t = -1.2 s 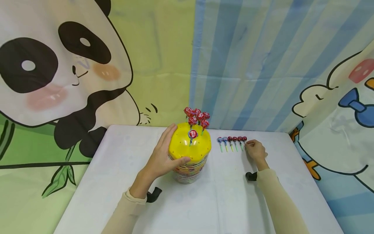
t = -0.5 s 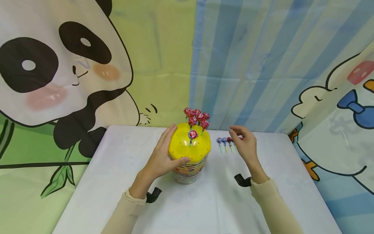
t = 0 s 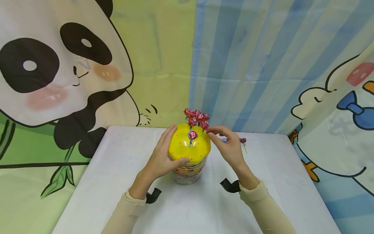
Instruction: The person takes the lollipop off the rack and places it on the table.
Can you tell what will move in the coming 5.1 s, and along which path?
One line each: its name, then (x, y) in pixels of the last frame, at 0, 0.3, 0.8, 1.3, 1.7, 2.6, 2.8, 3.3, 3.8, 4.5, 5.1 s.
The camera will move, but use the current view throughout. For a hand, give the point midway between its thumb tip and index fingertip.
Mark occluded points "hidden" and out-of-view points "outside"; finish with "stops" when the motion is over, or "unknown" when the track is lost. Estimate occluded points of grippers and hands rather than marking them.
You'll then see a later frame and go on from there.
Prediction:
red lollipop: (204, 126) (204, 126) (203, 126) (214, 123) (234, 125) (251, 135) (251, 139) (250, 142) stops
right hand: (208, 133) (203, 134) (201, 133) (210, 130) (232, 131) (251, 139) (251, 143) (251, 146) (251, 144) (211, 136) (190, 144)

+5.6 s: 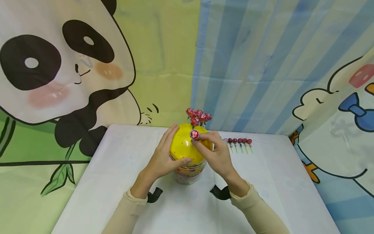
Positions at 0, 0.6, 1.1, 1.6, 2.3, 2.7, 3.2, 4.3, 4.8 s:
blue lollipop: (194, 136) (223, 132) (229, 143) (225, 155) stops
dark red lollipop: (209, 118) (209, 118) (209, 118) (209, 118) (209, 118) (209, 118) (209, 118) (226, 126) (233, 140)
right hand: (193, 142) (220, 139) (227, 148) (225, 160) (224, 161) (224, 148) (209, 126) (223, 133) (232, 145)

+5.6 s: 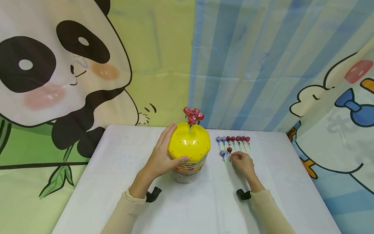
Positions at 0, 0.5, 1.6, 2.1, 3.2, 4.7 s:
red lollipop: (200, 117) (200, 117) (200, 117) (206, 115) (234, 149) hidden
right hand: (230, 157) (229, 160) (198, 125) (202, 124) (234, 154) (212, 132)

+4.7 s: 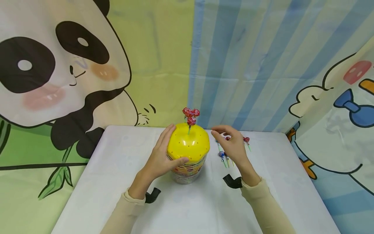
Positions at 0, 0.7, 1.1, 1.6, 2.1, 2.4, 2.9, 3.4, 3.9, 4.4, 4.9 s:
red lollipop: (191, 122) (190, 122) (208, 119) (235, 133) (238, 148) (237, 154) stops
red lollipop: (196, 113) (196, 113) (196, 113) (196, 113) (196, 113) (196, 113) (196, 113) (196, 113) (195, 114) (201, 109) (231, 131)
right hand: (212, 132) (188, 130) (205, 128) (234, 139) (239, 154) (238, 159) (238, 158) (212, 125) (192, 120) (198, 117) (230, 137)

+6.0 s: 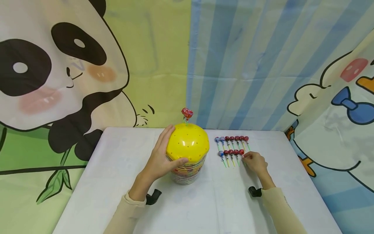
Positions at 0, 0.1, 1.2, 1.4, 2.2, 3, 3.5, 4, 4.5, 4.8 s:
red lollipop: (189, 115) (189, 115) (189, 115) (189, 116) (207, 115) (246, 142) (249, 152) stops
right hand: (243, 158) (243, 158) (191, 121) (186, 121) (203, 122) (246, 147) (250, 158) (250, 159) (250, 156) (241, 138)

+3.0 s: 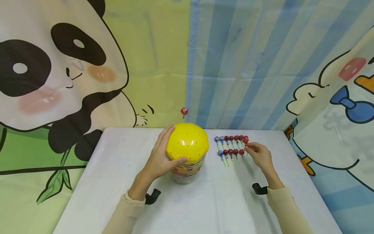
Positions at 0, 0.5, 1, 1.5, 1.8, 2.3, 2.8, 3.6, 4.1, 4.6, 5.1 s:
red lollipop: (245, 142) (248, 152) stops
red lollipop: (184, 112) (184, 112) (184, 112) (184, 112) (184, 112) (184, 112) (184, 112) (222, 121) (253, 139) (256, 149) (253, 152)
right hand: (245, 146) (250, 157) (249, 158) (250, 155) (241, 138) (190, 116) (181, 118) (222, 128) (253, 145) (257, 155) (255, 158)

